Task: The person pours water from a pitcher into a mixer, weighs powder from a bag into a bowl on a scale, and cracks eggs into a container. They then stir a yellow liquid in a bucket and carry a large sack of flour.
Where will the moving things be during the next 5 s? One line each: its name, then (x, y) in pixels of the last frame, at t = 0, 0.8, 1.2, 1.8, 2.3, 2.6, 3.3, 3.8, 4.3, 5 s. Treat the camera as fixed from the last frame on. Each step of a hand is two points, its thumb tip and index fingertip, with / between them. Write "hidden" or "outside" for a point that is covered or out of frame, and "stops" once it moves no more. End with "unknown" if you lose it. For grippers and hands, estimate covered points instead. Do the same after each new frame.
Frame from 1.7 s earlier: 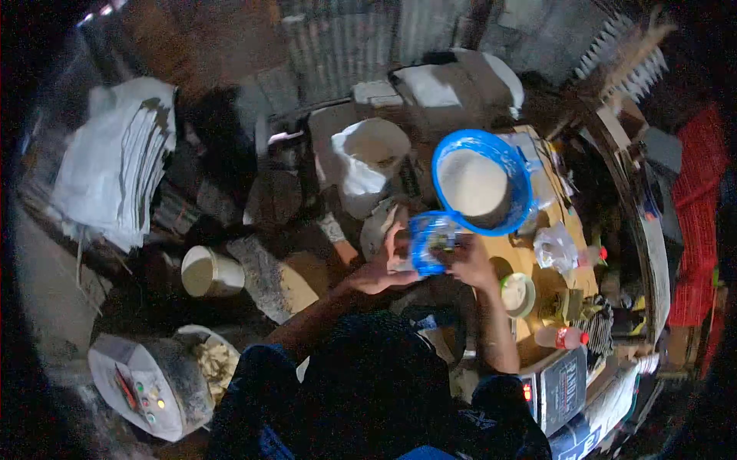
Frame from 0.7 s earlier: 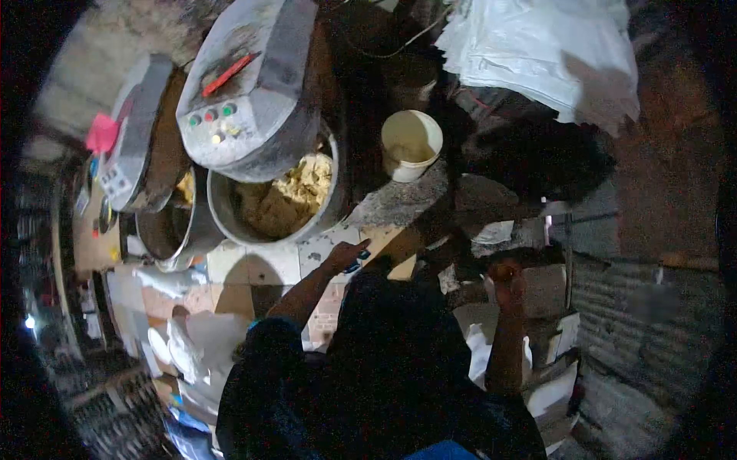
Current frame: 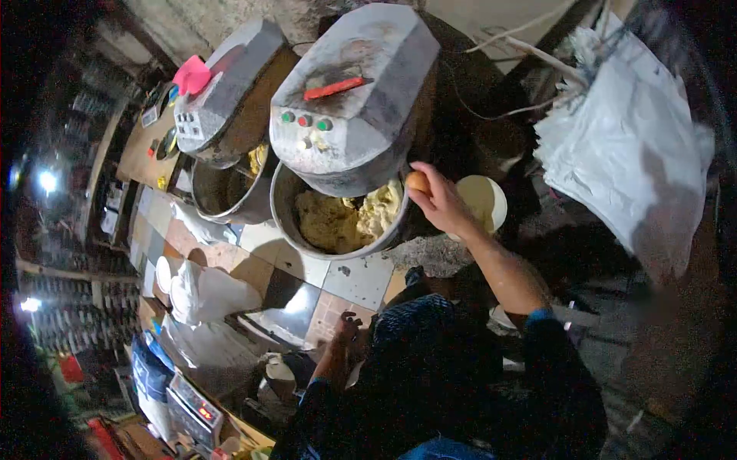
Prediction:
brown egg: (417, 182) (352, 109) (377, 97) (511, 141) (513, 150) (508, 148) (507, 150) (510, 153) (509, 151) (436, 170)
left hand: (356, 315)/(358, 313) (334, 281)/(336, 281) (349, 199)/(355, 205) (501, 140)/(496, 131) (515, 147)/(512, 147) (508, 145)/(507, 146) (506, 144)/(506, 147) (512, 151)/(509, 146) (512, 150)/(510, 140) (481, 176)/(471, 166)
right hand: (416, 185)/(420, 164) (351, 116)/(350, 94) (371, 104)/(376, 84) (516, 130)/(510, 137) (517, 138)/(516, 151) (514, 142)/(512, 146) (513, 147)/(512, 149) (517, 156)/(516, 147) (522, 164)/(519, 149) (506, 172)/(503, 163)

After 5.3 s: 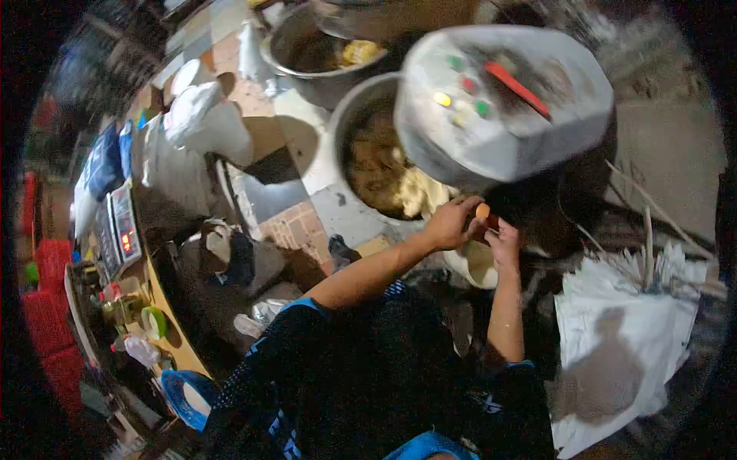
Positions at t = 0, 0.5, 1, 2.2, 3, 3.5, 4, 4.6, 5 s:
small blue plastic packet: hidden (255, 101) (206, 51) (188, 75) (232, 47) hidden hidden hidden hidden
brown egg: (483, 212) (270, 88) (236, 25) hidden hidden hidden hidden hidden hidden
white sack with rolled-down top: (210, 123) (210, 123) (210, 123) (210, 123) (210, 123) (195, 141) (201, 144) (203, 155) (203, 155)
left hand: (476, 218)/(479, 197) (265, 90)/(260, 78) (212, 42)/(209, 39) (193, 71)/(194, 74) (229, 47)/(230, 48) (186, 117)/(191, 128) (184, 125)/(187, 123) (192, 122)/(195, 128) (185, 114)/(185, 116)
right hand: (483, 227)/(484, 215) (283, 87)/(280, 81) (233, 16)/(236, 17) (246, 37)/(249, 36) (234, 54)/(238, 56) (214, 51)/(215, 50) (204, 77)/(206, 77) (201, 83)/(202, 85) (197, 74)/(199, 75)

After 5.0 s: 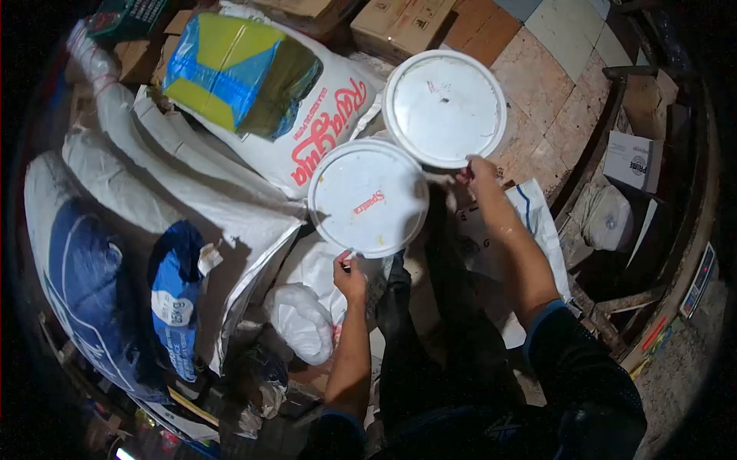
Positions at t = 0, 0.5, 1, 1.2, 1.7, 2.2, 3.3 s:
plain white round bucket lid: (444, 108) (460, 92) (364, 191) (385, 221) (359, 247) (356, 247) (369, 211)
green plastic scoop: hidden hidden (457, 103) (454, 107) (454, 118) (451, 134) (467, 123)
left hand: (354, 255)/(350, 250) (427, 141)/(428, 143) (336, 280)/(324, 266) (358, 300)/(341, 285) (354, 315)/(339, 301) (353, 317)/(339, 307) (362, 291)/(345, 282)
right hand: (469, 150)/(467, 155) (480, 136)/(483, 138) (472, 120)/(478, 122) (460, 113)/(463, 124) (469, 123)/(469, 119) (459, 136)/(464, 131) (478, 126)/(479, 139)

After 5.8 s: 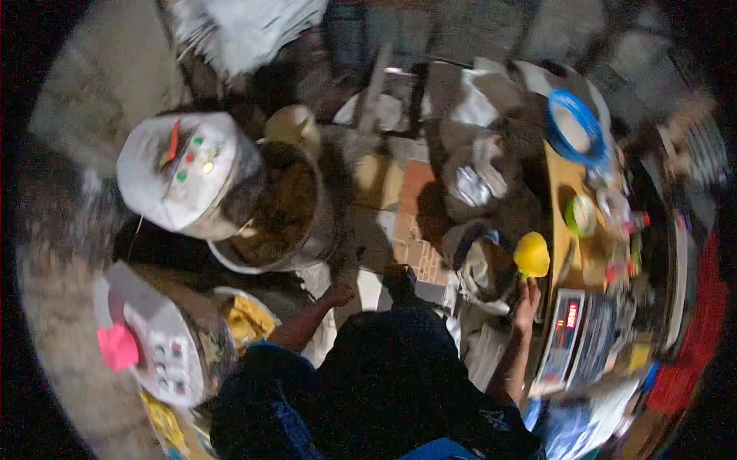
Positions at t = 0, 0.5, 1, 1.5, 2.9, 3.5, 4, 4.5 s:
green plastic scoop: (531, 258) (398, 94) (315, 85) (274, 116) (275, 145) (291, 424) outside (331, 456)
left hand: (355, 294)/(356, 286) (351, 297)/(344, 304) (377, 251)/(379, 253) (406, 195)/(412, 198) (419, 302)/(419, 305) (459, 345)/(460, 342) (423, 397)/(429, 392) outside
right hand: (526, 280)/(527, 272) (408, 114)/(409, 106) (324, 88)/(322, 87) (283, 118)/(279, 114) (289, 147)/(286, 147) (292, 411)/(287, 407) outside (332, 453)/(327, 455)

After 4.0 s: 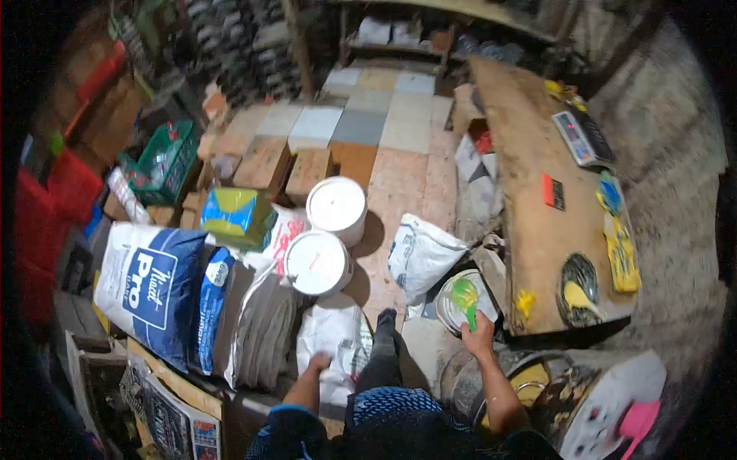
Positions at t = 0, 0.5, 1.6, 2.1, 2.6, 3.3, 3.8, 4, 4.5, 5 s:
green plastic scoop: (465, 298) (443, 281) hidden hidden hidden hidden hidden hidden hidden hidden
left hand: (333, 355)/(327, 353) (350, 227)/(353, 230) (346, 232)/(348, 235) (354, 321)/(354, 325) (419, 363)/(413, 361) outside outside outside outside unknown
right hand: (464, 322)/(470, 316) (443, 293)/(448, 285) (392, 250)/(394, 250) (460, 338)/(463, 335) outside outside outside outside outside outside

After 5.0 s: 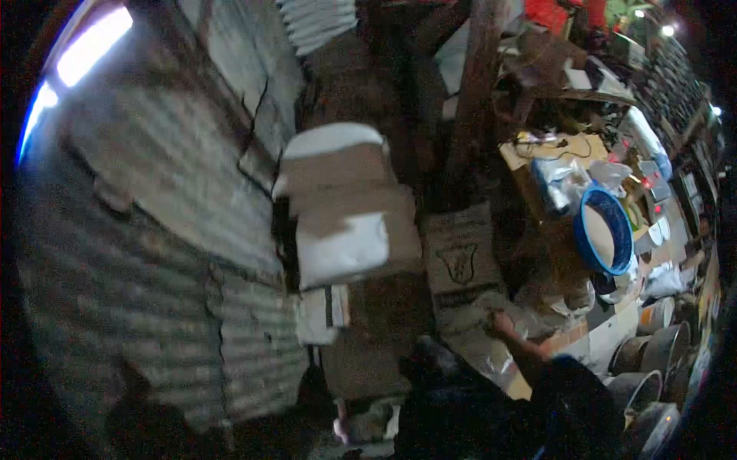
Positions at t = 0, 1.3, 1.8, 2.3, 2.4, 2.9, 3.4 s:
left hand: (354, 417)/(352, 417) (308, 200)/(306, 200) (360, 110)/(357, 109) (338, 77)/(336, 82) (336, 69)/(333, 74) (328, 47)/(326, 52) (306, 41)/(303, 45)
right hand: (486, 319)/(492, 313) (511, 118)/(513, 118) (389, 25)/(389, 24) (394, 0)/outside outside outside outside

